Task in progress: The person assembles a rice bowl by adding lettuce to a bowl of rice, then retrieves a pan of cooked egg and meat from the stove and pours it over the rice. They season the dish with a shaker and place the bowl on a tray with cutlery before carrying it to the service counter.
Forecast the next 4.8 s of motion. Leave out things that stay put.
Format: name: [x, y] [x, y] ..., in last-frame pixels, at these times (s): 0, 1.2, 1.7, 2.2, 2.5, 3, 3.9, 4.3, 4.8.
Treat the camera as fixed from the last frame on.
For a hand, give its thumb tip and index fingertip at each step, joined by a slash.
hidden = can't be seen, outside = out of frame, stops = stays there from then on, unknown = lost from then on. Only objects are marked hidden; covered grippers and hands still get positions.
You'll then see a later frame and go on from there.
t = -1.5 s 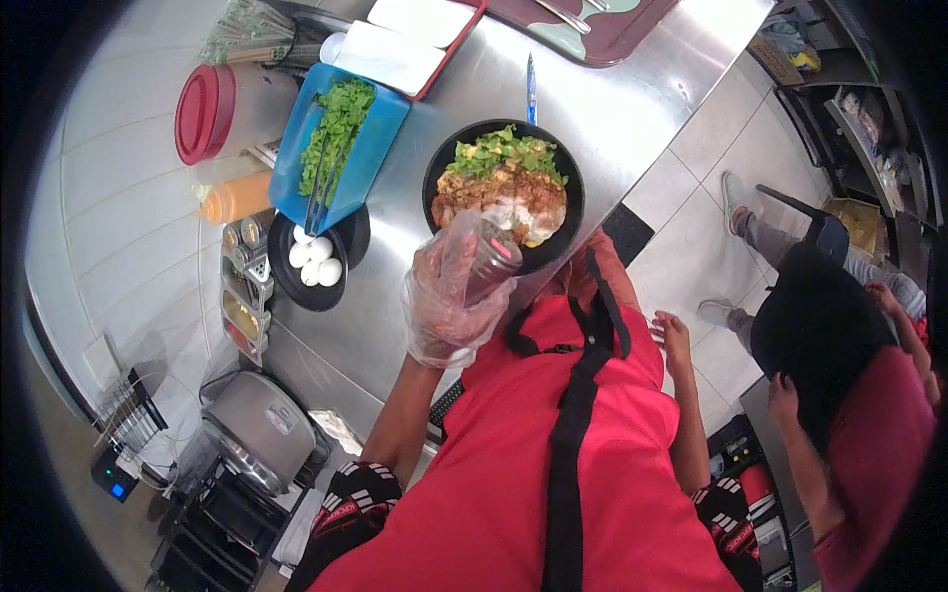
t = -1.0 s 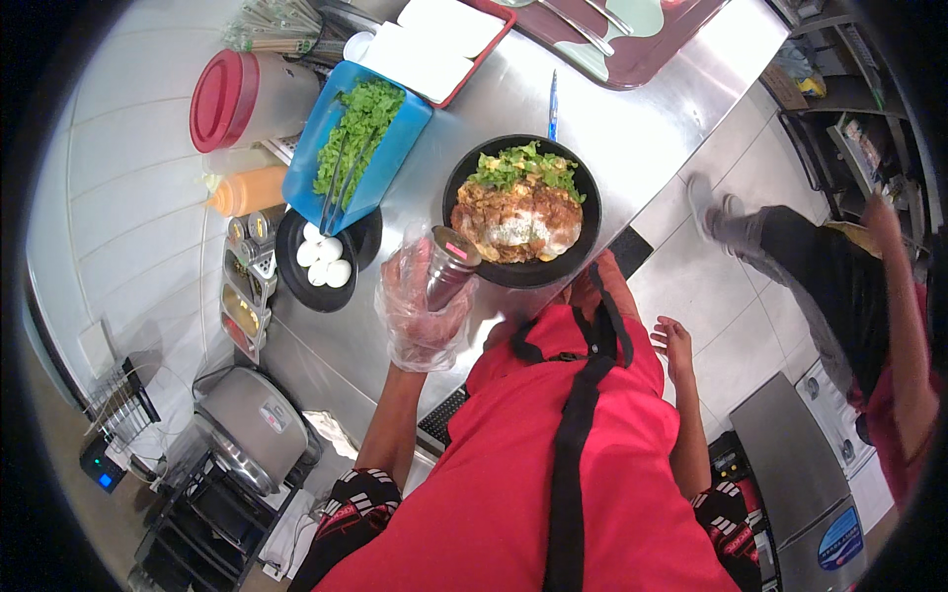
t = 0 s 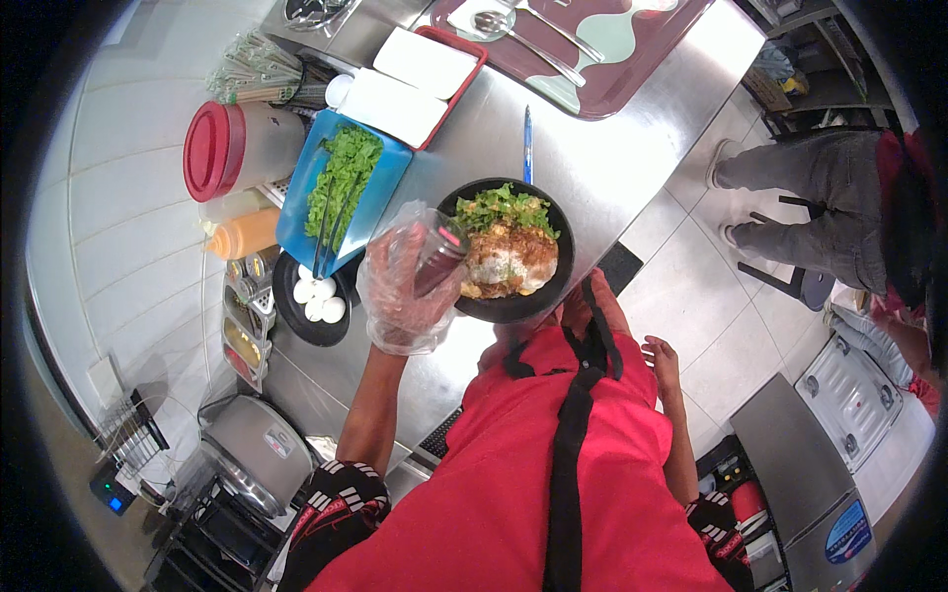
metal seasoning shaker: [440, 259] [204, 328] [240, 220] hidden hidden hidden hidden hidden hidden
black bowl of rice with egg, meat and lettuce: [504, 249] [504, 249] [504, 249] [504, 249] [505, 234] [602, 5] outside [603, 19] [742, 86]
maroon patterned serving tray: [578, 44] [578, 44] [578, 44] [578, 44] [578, 44] [578, 44] outside [616, 36] [757, 95]
left hand: [455, 265]/[427, 220] [244, 317]/[201, 354] [254, 212]/[236, 224] [253, 266]/[251, 268] [451, 292]/[454, 288] [476, 186]/[489, 183] [506, 113]/[498, 123] [476, 94]/[469, 105] [551, 31]/[540, 31]
right hand: [652, 341]/[646, 338] [657, 315]/[651, 310] [657, 305]/[653, 301] [577, 237]/[555, 237] [581, 234]/[561, 234] [672, 33]/[644, 44] outside [692, 28]/[694, 43] [820, 175]/[797, 181]

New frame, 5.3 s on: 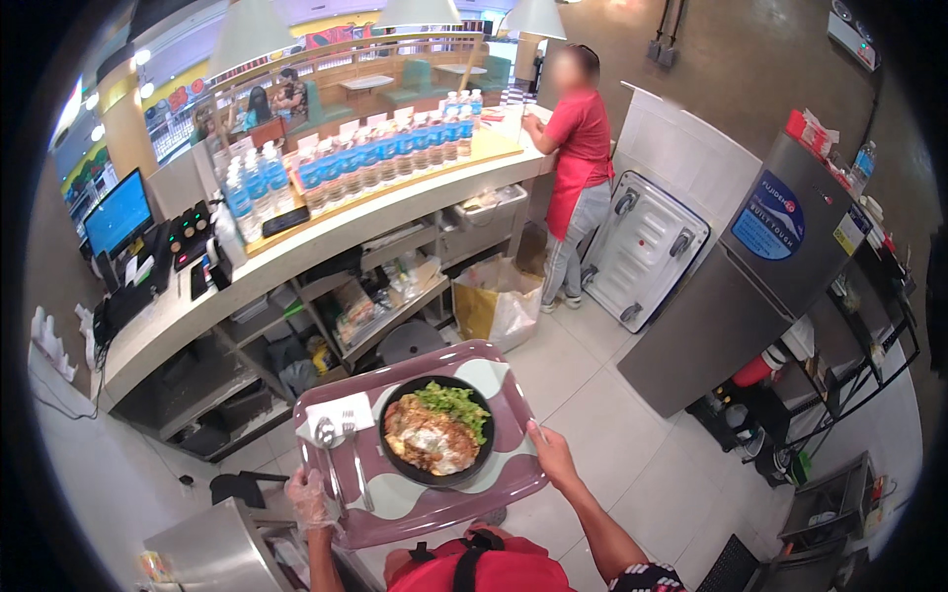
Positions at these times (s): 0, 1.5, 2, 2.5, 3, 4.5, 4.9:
black bowl of rice with egg, meat and lettuce: [436, 429] [543, 219] [611, 183] [585, 152] [563, 136] hidden hidden
maroon patterned serving tray: [419, 441] [540, 208] [594, 174] [584, 150] [557, 136] hidden hidden
left hand: [314, 473]/[316, 472] [452, 217]/[454, 221] [541, 185]/[539, 189] [540, 166]/[533, 170] [525, 145]/[520, 143] [582, 287]/[578, 294] [611, 318]/[609, 327]
right hand: [531, 425]/[522, 436] [599, 232]/[599, 251] [652, 202]/[657, 216] [619, 163]/[624, 170] [590, 152]/[596, 155] [550, 157]/[546, 156] [528, 159]/[526, 159]

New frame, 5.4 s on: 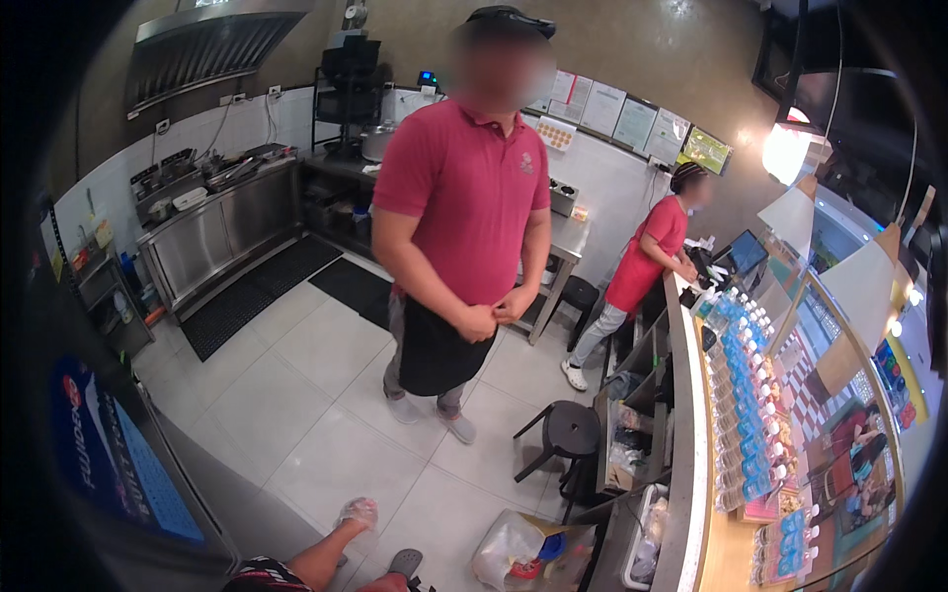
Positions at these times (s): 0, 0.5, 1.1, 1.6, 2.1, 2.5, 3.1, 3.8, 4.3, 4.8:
left hand: [372, 517]/[371, 514] [382, 556]/[384, 542] unknown

